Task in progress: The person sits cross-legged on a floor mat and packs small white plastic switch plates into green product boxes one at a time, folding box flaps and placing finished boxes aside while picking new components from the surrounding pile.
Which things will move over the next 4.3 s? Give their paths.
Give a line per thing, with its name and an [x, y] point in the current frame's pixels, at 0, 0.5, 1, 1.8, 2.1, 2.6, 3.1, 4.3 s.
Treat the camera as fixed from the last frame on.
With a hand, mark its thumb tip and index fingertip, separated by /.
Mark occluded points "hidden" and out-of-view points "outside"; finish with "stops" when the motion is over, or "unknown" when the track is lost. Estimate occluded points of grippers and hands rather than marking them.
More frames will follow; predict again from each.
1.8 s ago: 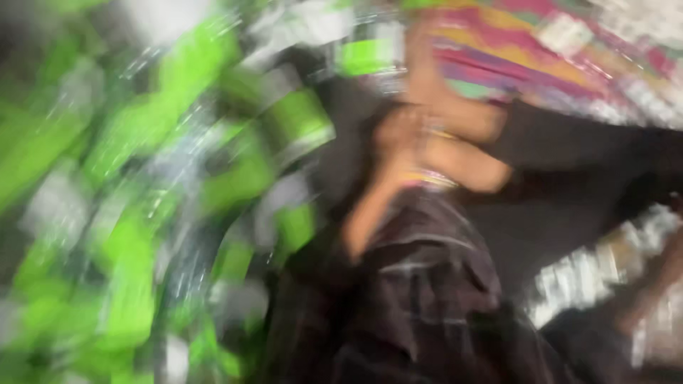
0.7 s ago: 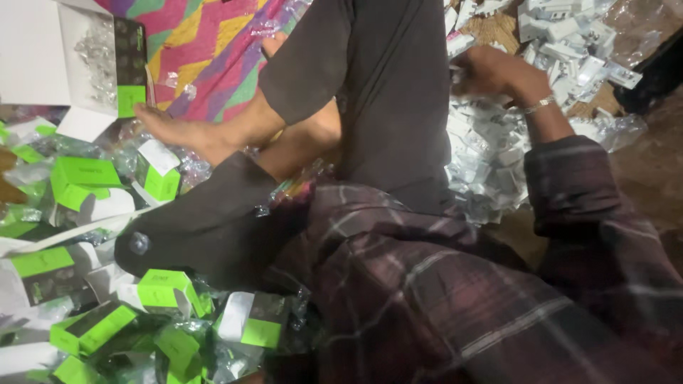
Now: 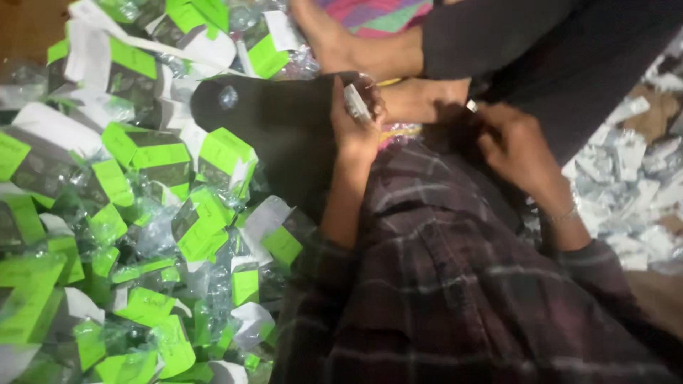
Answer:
white plastic switch plate: [356, 102] [389, 97] [376, 94] [384, 90] [388, 97] [387, 95] [386, 89] [387, 88]
left hand: [342, 81]/[363, 85] [373, 78]/[387, 79] [365, 79]/[377, 80] [383, 90]/[389, 88] [383, 91]/[388, 89] [389, 90]/[387, 83] [393, 95]/[393, 85] [399, 92]/[386, 91]
right hand: [482, 131]/[471, 97] [404, 116]/[388, 93] [405, 133]/[393, 113] [395, 112]/[394, 103] [394, 108]/[393, 100] [402, 97]/[400, 89] [400, 105]/[399, 92] [400, 91]/[400, 91]

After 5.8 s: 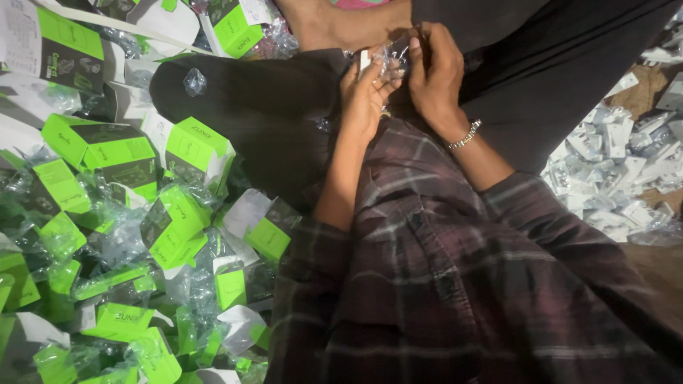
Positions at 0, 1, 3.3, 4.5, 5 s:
white plastic switch plate: [364, 62] [378, 63] hidden hidden hidden
white plastic switch plate: hidden hidden [570, 4] [384, 74] [390, 75]
clear plastic wrapper: [396, 55] outside hidden hidden hidden
left hand: [378, 62]/[382, 50] [395, 62]/[393, 49] outside [377, 52]/[378, 40] [366, 51]/[402, 55]
right hand: [415, 39]/[416, 34] outside [576, 10]/outside [401, 86]/[393, 69] [408, 94]/[394, 81]

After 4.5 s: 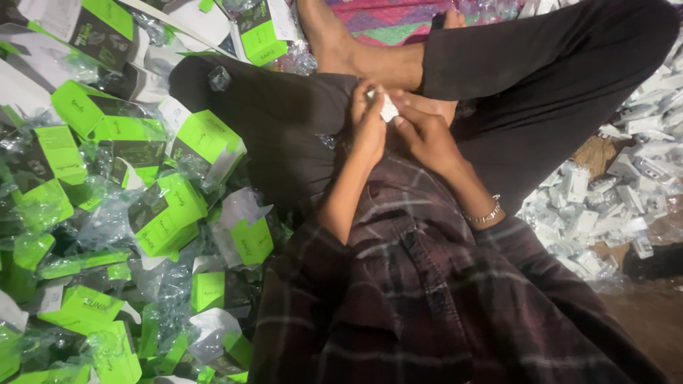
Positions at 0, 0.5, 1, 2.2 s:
left hand: [382, 87]/[383, 77] [372, 84]/[402, 94] [373, 91]/[392, 103] [387, 102]/[388, 106]
right hand: [400, 120]/[395, 104] [406, 127]/[396, 114] [417, 120]/[411, 109] [385, 119]/[384, 108]

